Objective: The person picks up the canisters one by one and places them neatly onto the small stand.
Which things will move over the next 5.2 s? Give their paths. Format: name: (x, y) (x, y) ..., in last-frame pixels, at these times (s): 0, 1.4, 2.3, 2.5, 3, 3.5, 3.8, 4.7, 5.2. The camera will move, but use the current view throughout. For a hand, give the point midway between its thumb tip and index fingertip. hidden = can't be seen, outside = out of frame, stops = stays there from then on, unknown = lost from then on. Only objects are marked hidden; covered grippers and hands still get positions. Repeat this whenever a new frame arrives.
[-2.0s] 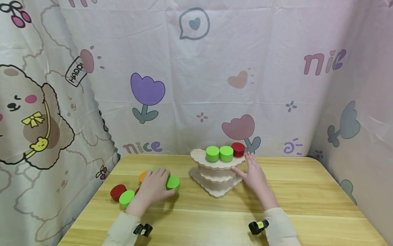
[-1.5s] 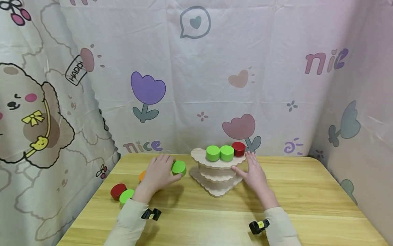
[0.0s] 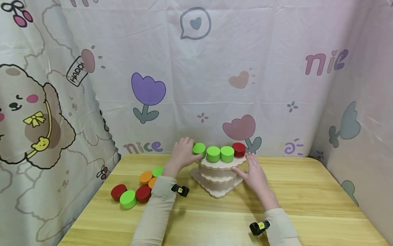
red round canister: (143, 194) (143, 194) (143, 194) (143, 194) (143, 194) (143, 194) (146, 193) (148, 195) (158, 193)
left hand: (195, 150) (194, 151) (173, 173) (166, 179) (151, 189) (141, 193) (139, 194) (141, 196) (152, 194)

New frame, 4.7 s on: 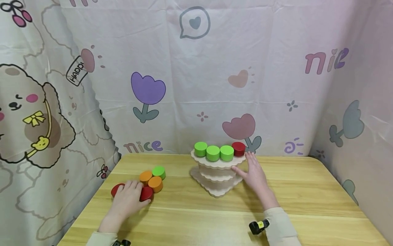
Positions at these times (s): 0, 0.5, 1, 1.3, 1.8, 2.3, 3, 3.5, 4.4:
red round canister: (146, 194) (157, 192) (173, 186) (184, 183) (202, 179) (216, 180) (223, 178) (226, 176) (227, 173)
left hand: (141, 195) (151, 193) (168, 189) (180, 185) (199, 181) (212, 181) (220, 181) (223, 179) (222, 177)

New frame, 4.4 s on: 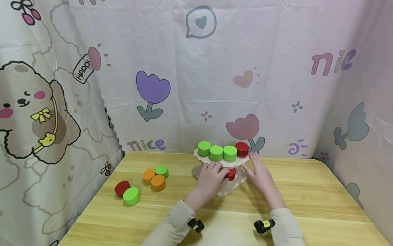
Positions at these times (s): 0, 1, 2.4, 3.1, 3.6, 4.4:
green round canister: (131, 195) (131, 195) (132, 195) (132, 195) (135, 195) (155, 189)
left hand: (225, 177) (188, 186) (126, 197) (123, 200) (127, 197) (148, 190)

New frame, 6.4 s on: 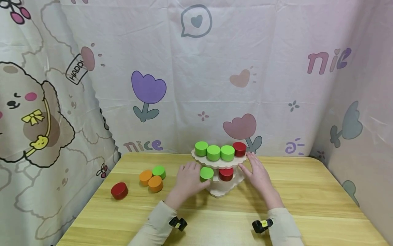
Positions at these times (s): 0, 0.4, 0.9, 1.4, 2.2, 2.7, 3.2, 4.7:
orange round canister: (155, 184) (155, 184) (155, 184) (155, 184) (155, 184) (155, 184) (155, 183) (176, 185)
left hand: (201, 176) (203, 175) (201, 179) (198, 176) (165, 180) (151, 183) (150, 184) (171, 187)

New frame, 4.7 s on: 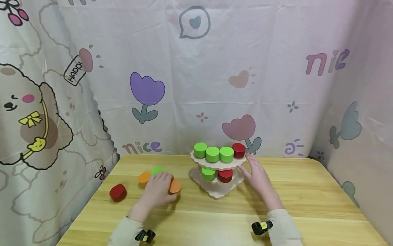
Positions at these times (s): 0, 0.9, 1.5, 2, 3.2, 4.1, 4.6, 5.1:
orange round canister: (175, 187) (213, 191) (221, 193) (222, 192) (227, 186) (235, 180) stops
left hand: (170, 188) (209, 194) (217, 195) (218, 196) (222, 197) (235, 196) (236, 197) (231, 200)

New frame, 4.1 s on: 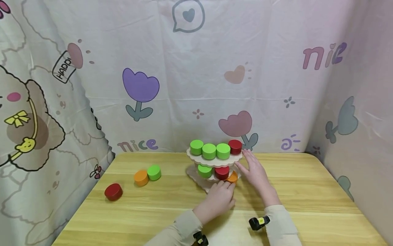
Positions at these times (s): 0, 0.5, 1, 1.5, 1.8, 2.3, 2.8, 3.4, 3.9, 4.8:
red round canister: (113, 192) (113, 192) (113, 192) (113, 192) (113, 192) (113, 192) (114, 191) (115, 191) (115, 191) (131, 191)
left hand: (232, 193) (233, 194) (227, 198) (205, 197) (186, 194) (149, 187) (126, 185) (111, 190) (109, 191) (127, 192)

